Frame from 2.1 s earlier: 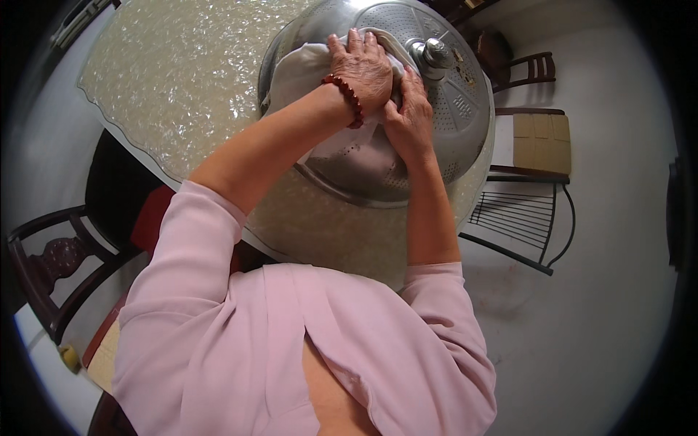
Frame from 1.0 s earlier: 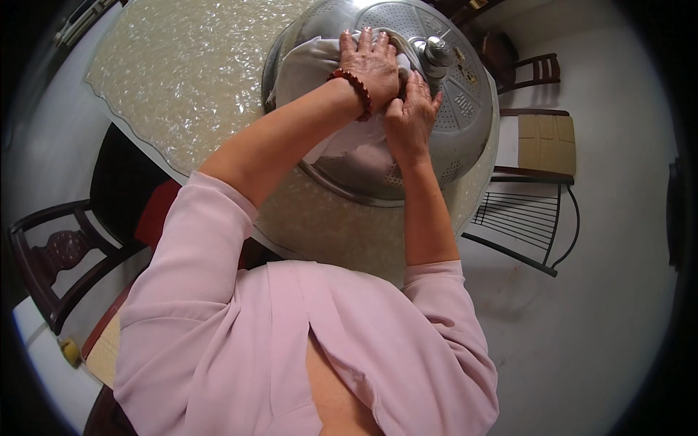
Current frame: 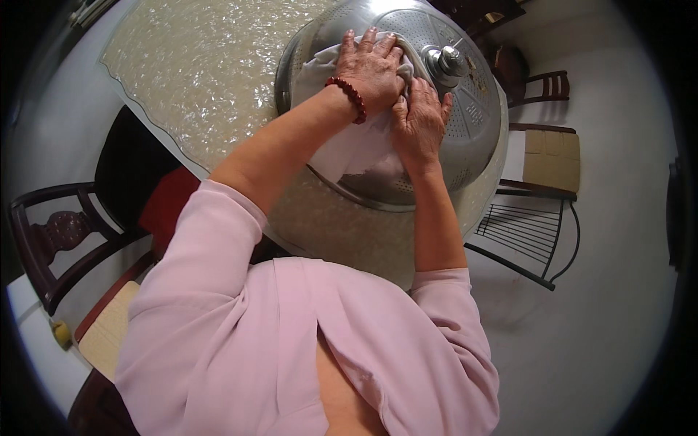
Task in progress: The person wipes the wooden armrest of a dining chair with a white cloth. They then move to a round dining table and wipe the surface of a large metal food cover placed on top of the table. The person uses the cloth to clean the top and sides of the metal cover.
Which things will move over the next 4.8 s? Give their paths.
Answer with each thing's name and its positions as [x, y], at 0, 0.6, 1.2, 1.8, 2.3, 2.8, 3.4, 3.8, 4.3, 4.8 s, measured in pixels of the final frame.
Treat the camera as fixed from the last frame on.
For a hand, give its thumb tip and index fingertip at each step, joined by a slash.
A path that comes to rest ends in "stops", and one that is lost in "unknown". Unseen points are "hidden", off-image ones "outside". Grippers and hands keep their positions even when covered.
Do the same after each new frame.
white cloth: [338, 89] [346, 119] [344, 111] [346, 105] [330, 100] [326, 117] [322, 155] [309, 176] [326, 218] [283, 174]
perforated metal dome food cover: [393, 104] [393, 104] [393, 104] [393, 104] [393, 104] [393, 104] [400, 102] [396, 105] [397, 117] [394, 122]
left hand: [398, 77]/[398, 47] [352, 113]/[341, 74] [342, 81]/[331, 51] [332, 83]/[319, 63] [326, 69]/[314, 48] [326, 118]/[309, 89] [313, 164]/[322, 149] [308, 154]/[318, 143] [329, 208]/[335, 200] [297, 144]/[303, 132]
right hand: [400, 101]/[413, 80] [364, 101]/[361, 66] [359, 79]/[354, 53] [356, 73]/[338, 48] [353, 82]/[335, 59] [333, 101]/[319, 79] [325, 186]/[327, 157] [320, 182]/[325, 153] [344, 218]/[345, 203] [303, 190]/[303, 171]

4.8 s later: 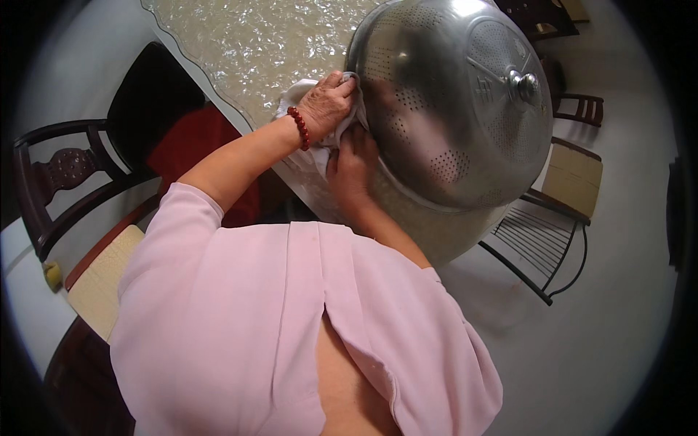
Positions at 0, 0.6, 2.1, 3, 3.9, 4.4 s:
white cloth: [322, 131] [432, 89] [449, 65] [335, 96] [320, 160] [335, 145]
perforated metal dome food cover: [449, 104] [448, 95] [448, 95] [460, 109] [452, 140] [454, 146]
left hand: [341, 103]/[350, 92] [406, 90]/[423, 61] [445, 55]/[445, 22] [363, 72]/[379, 44] [351, 117]/[365, 110] [349, 100]/[368, 91]
right hand: [340, 152]/[345, 132] [434, 124]/[452, 93] [466, 66]/[457, 43] [341, 108]/[348, 84] [355, 177]/[355, 154] [352, 176]/[357, 151]

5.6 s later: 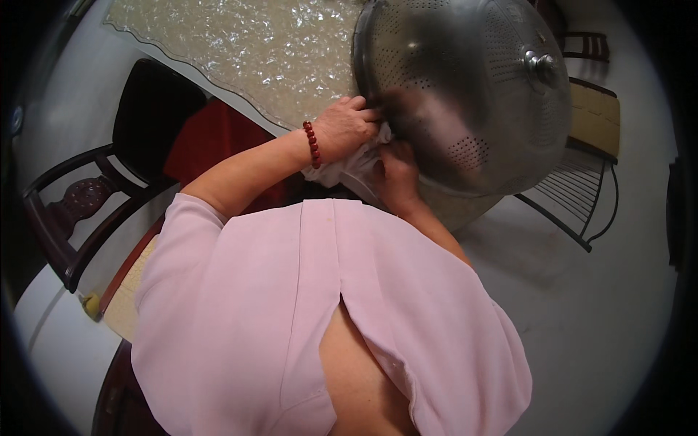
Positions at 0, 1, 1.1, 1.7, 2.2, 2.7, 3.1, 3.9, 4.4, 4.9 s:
white cloth: [354, 163] [440, 98] [437, 75] [440, 73] [436, 68] [444, 75] [437, 74] [432, 66] [415, 50] [416, 41]
left hand: [361, 135]/[367, 133] [434, 109]/[431, 49] [427, 71]/[421, 25] [438, 60]/[434, 16] [437, 52]/[432, 12] [449, 64]/[443, 21] [452, 109]/[458, 47] [449, 116]/[441, 51] [428, 52]/[405, 16] [427, 24]/outside
right hand: [380, 166]/[375, 146] [485, 129]/[472, 84] [490, 116]/[474, 85] [484, 78]/[479, 74] [461, 72]/[464, 29] [470, 75]/[472, 27] [475, 78]/[471, 26] [471, 62]/[469, 21] [460, 64]/[479, 15] [454, 58]/[463, 12]

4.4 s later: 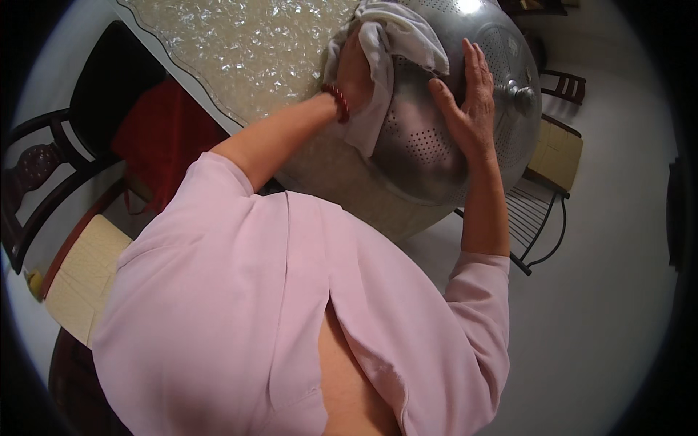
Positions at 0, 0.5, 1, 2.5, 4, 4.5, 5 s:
white cloth: [387, 60] [391, 51] [351, 56] [462, 7] [332, 19] [326, 37] [281, 47]
perforated metal dome food cover: [438, 96] [438, 96] [438, 96] [438, 96] [430, 104] stops
left hand: [401, 65]/[387, 24] [407, 36]/[405, 9] [346, 95]/[349, 58] [464, 43]/[462, 24] [346, 34]/[353, 26] [347, 31]/[358, 22] outside
right hand: [431, 84]/[466, 39] [426, 76]/[449, 33] [414, 71]/[439, 30] [418, 84]/[480, 30] [301, 128]/[320, 85] [301, 134]/[316, 90] [298, 149]/[301, 109]

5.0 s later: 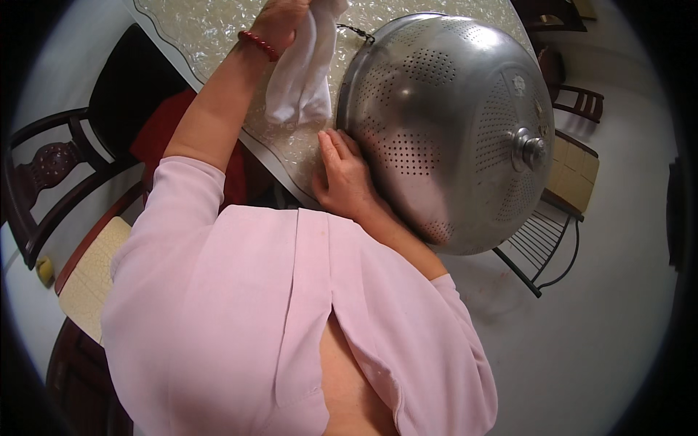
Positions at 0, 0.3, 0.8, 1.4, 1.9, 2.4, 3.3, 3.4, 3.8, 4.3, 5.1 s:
white cloth: [305, 68] [340, 49] [339, 50] [342, 49] [338, 52] [385, 61] [340, 94] [338, 125] [342, 76] [342, 102] [330, 72]
left hand: [318, 6]/outside [365, 41]/[374, 35] [364, 44]/[376, 37] [341, 82]/[347, 72] [338, 88]/[341, 80] [417, 111]/[417, 70] [346, 138]/[348, 129] [344, 173]/[352, 162] [351, 100]/[354, 85] [350, 136]/[358, 129] [348, 101]/[349, 90]
right hand: [320, 172]/[325, 132] [318, 175]/[321, 136] [319, 177]/[320, 141] [320, 177]/[321, 139] [318, 176]/[320, 136] [318, 170]/[321, 131] [341, 209]/[346, 178] [343, 209]/[347, 178] [351, 202]/[357, 172] [348, 195]/[351, 164] [357, 204]/[365, 173]

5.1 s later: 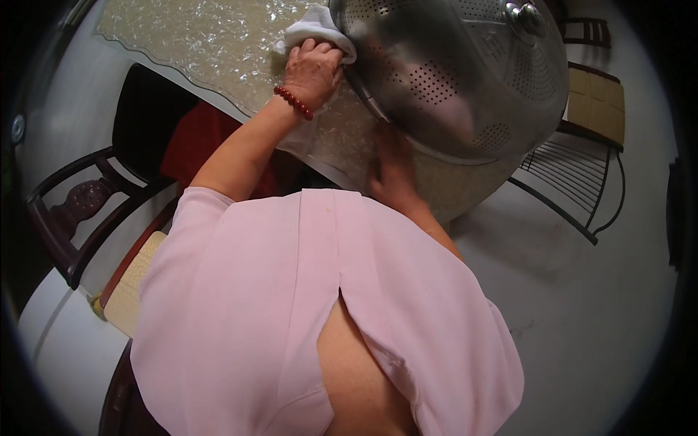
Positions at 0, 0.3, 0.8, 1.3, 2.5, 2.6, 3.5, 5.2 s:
white cloth: [314, 46] [388, 54] [406, 34] [382, 9] [517, 86] [515, 84] [507, 93] [474, 36]
perforated metal dome food cover: [449, 61] [448, 59] [450, 56] [450, 46] stops
left hand: [340, 67]/[338, 57] [409, 105]/[416, 78] [431, 102]/[435, 72] outside [470, 67]/[487, 49] [463, 67]/[482, 49] [454, 77]/[478, 59] [431, 37]/[444, 10]
right hand: [378, 165]/[376, 131] [371, 158]/[364, 122] [355, 150]/[352, 117] [347, 136]/[343, 113] [478, 70]/[496, 49] [478, 70]/[494, 51] [482, 98]/[490, 69] [453, 10]/outside

